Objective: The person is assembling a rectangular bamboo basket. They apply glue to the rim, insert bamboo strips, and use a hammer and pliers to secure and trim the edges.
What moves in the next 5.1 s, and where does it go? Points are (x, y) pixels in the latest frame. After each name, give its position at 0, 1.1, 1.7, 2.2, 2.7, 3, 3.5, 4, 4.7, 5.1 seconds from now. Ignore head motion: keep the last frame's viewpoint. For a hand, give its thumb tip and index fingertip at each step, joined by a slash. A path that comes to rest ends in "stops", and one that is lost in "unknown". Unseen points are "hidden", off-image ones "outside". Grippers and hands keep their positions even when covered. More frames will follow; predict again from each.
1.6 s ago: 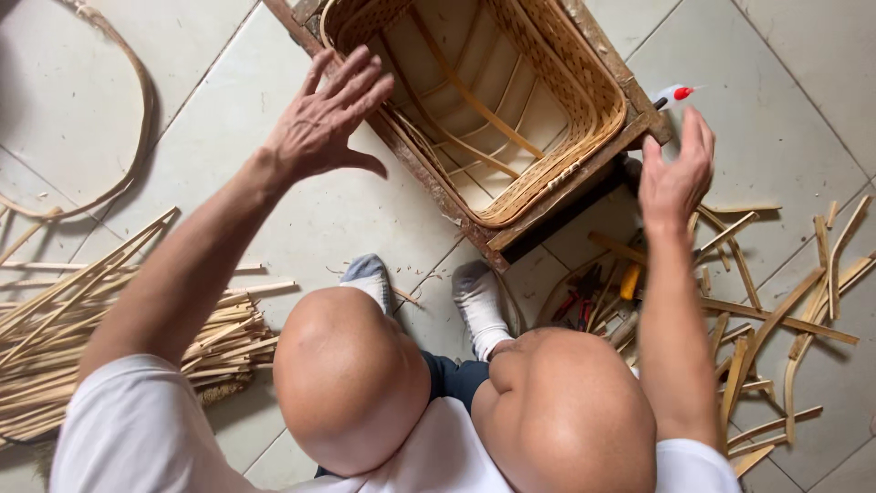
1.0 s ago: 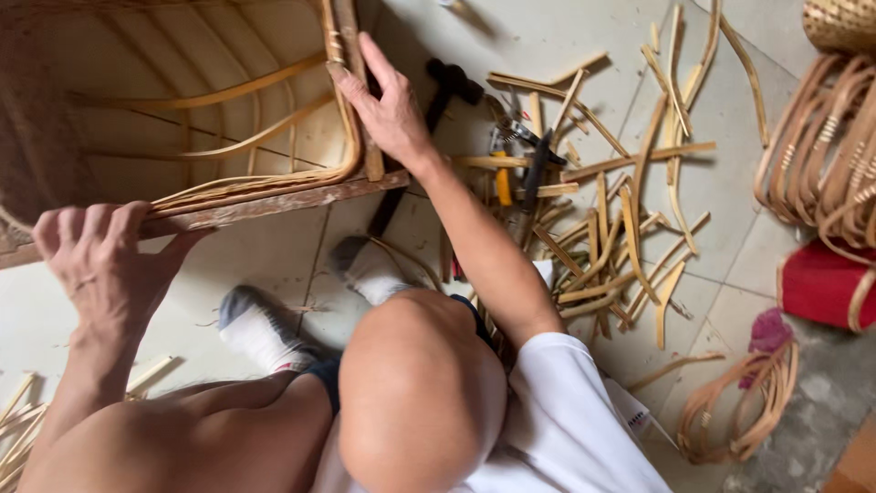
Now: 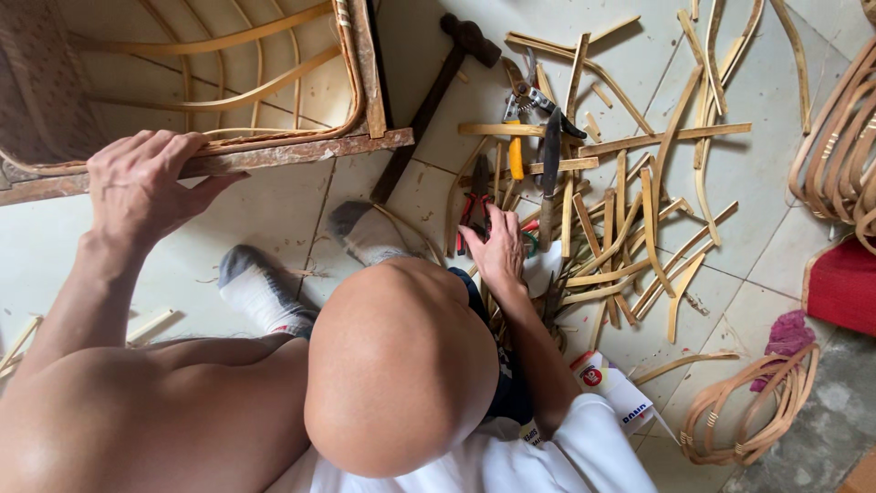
woven bamboo basket in wooden frame: (205, 62) (162, 66) (168, 76) (224, 73) (235, 83) (234, 85) (233, 81) (235, 92) (242, 99) (253, 100)
green-handled scissors: (527, 242) hidden (522, 233) (395, 97) (387, 97) (401, 113) (372, 98) (379, 108) (369, 109) (351, 111)
left hand: (239, 176)/(197, 152) (266, 177)/(231, 110) (275, 155)/(262, 116) (277, 185)/(267, 139) (275, 186)/(269, 134) (271, 180)/(269, 137) (280, 179)/(267, 134) (289, 182)/(275, 141) (271, 164)/(264, 137) (272, 154)/(271, 152)
right hand: (467, 228)/(489, 208) (552, 339)/(546, 319) (529, 242)/(555, 218) (424, 145)/(444, 103) (422, 146)/(445, 107) (428, 152)/(454, 121) (407, 158)/(430, 109) (406, 157)/(436, 115) (402, 165)/(421, 103) (388, 169)/(406, 110)

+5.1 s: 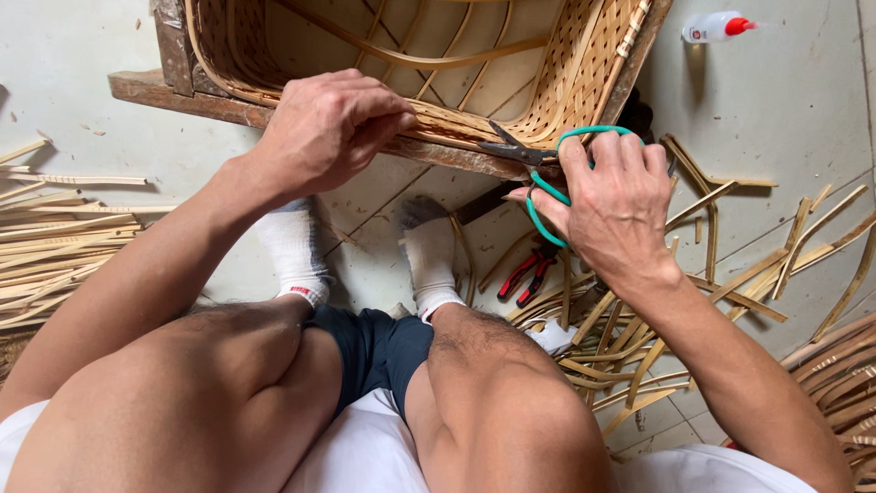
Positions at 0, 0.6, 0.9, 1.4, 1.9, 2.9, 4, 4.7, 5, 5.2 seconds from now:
woven bamboo basket in wooden frame: (418, 48) (421, 39) (423, 20) (427, 7) (437, 4) outside outside outside outside outside
green-handled scissors: (545, 163) (539, 164) (531, 160) (522, 153) (519, 157) (500, 152) (476, 153) (455, 146) (443, 144) (435, 147)
left hand: (404, 122)/(401, 114) (403, 121)/(399, 112) (403, 118)/(400, 108) (403, 118)/(399, 109) (378, 150)/(375, 101) (316, 149)/(316, 111) (312, 138)/(312, 110) stops
right hand: (513, 200)/(573, 155) (511, 193)/(571, 165) (505, 194)/(564, 167) (497, 186)/(554, 155) (497, 195)/(551, 161) (483, 186)/(534, 149) (461, 185)/(510, 147) (442, 180)/(482, 137) (431, 180)/(474, 137) (424, 177)/(470, 132)

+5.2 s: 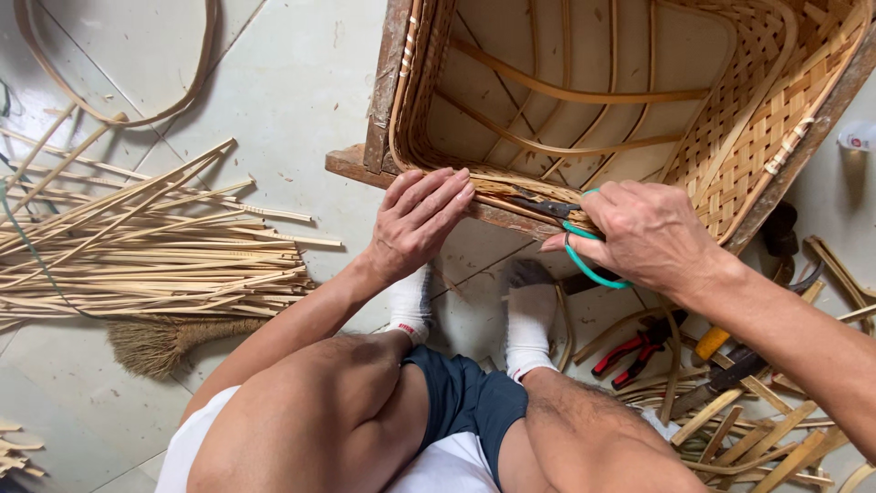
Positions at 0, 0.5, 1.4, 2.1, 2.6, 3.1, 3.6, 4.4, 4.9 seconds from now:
woven bamboo basket in wooden frame: (602, 99) (605, 95) (602, 89) (609, 82) (610, 78) (605, 70) (610, 74) (612, 81) (564, 59)
green-handled scissors: (567, 219) (555, 201) (541, 198) (522, 194) (511, 193) (501, 183) (492, 182) (819, 296) (834, 238)
left hand: (457, 203)/(469, 182) (457, 199)/(470, 177) (429, 194)/(434, 168) (417, 192)/(405, 156) (418, 189)/(408, 154) (419, 187)/(409, 153) (420, 187)/(405, 148) (434, 70)/(387, 15) (394, 81)/(362, 53)
right hand: (553, 245)/(602, 210) (544, 236)/(592, 201) (522, 230)/(571, 194) (504, 226)/(556, 190) (492, 223)/(544, 186) (482, 216)/(530, 184) (472, 215)/(521, 180) (786, 278)/(777, 277) (788, 209)/(823, 230)

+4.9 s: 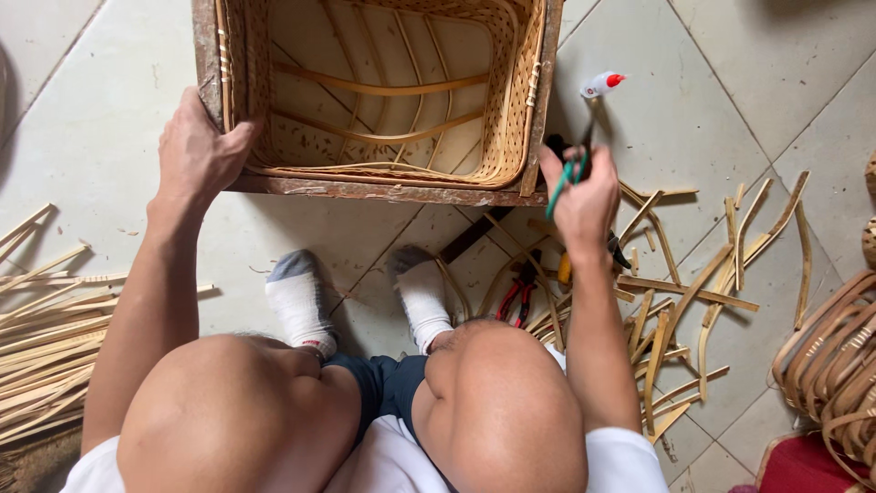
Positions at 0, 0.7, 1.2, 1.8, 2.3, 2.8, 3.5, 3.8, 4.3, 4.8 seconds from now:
woven bamboo basket in wooden frame: (383, 85) (380, 80) (375, 66) (335, 69) (310, 66) (318, 72) (299, 84) (314, 87) (288, 81) (320, 82)
green-handled scissors: (576, 164) (507, 152) outside (528, 80) (471, 195) (473, 196) (515, 117) (517, 120) (489, 148) (489, 148)
left hand: (254, 119)/(220, 102) (218, 59)/(150, 21) (306, 122)/(236, 149) (234, 76)/(164, 60) (189, 12)/outside (218, 110)/(183, 90) (455, 57)/(363, 9) (442, 57)/outside (265, 71)/(124, 34) (219, 102)/(200, 98)
right hand: (547, 152)/(571, 163) (503, 137)/(524, 156) outside (519, 77)/(549, 76) (464, 196)/(476, 191) (462, 200)/(473, 193) (510, 128)/(517, 124) (514, 132)/(525, 140) (490, 74)/(515, 58) outside

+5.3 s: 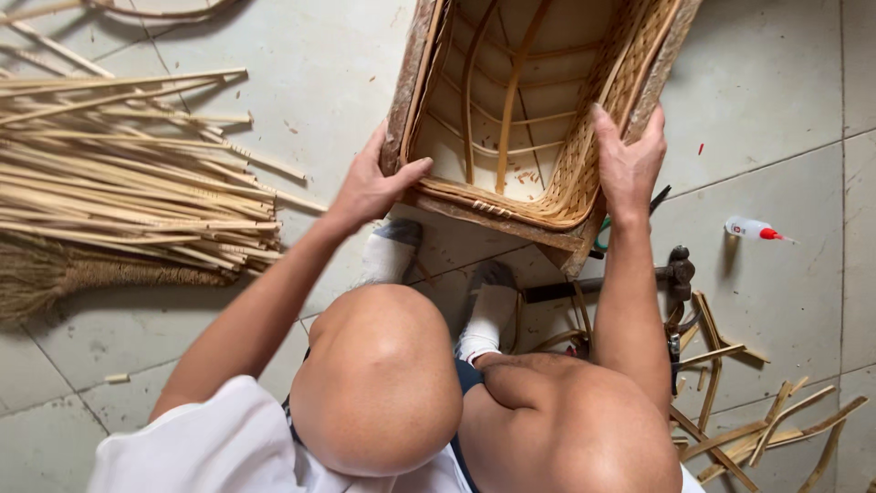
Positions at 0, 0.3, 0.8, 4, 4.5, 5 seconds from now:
woven bamboo basket in wooden frame: (527, 96) (522, 97) (527, 101) (596, 38) stops
long notched bamboo strip: hidden hidden hidden (390, 195) (579, 192) (601, 466)
left hand: (424, 153)/(407, 102) (409, 172)/(386, 125) (415, 177)/(394, 133) (454, 200)/(471, 183) (78, 95)/(68, 82) outside
right hand: (601, 108)/(622, 106) (599, 121)/(610, 124) (605, 137)/(616, 135) (631, 206)/(616, 164) unknown

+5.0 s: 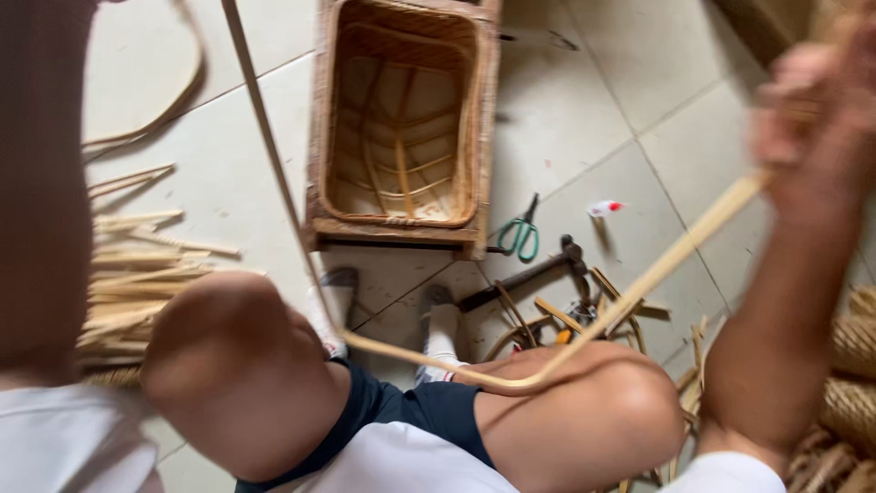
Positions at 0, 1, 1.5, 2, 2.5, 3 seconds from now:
woven bamboo basket in wooden frame: (407, 116) (407, 116) (407, 116) (407, 116) (388, 204) (392, 211)
long notched bamboo strip: (438, 366) (405, 274) (387, 243) (382, 269) (395, 285) (398, 287)
left hand: outside (294, 99)/(301, 102) (324, 125)/(328, 116) unknown
right hand: (810, 63)/(727, 64) (577, 158)/(598, 131) (462, 101)/(462, 93) (452, 163)/(459, 120) (464, 196)/(468, 148) (464, 203)/(469, 157)

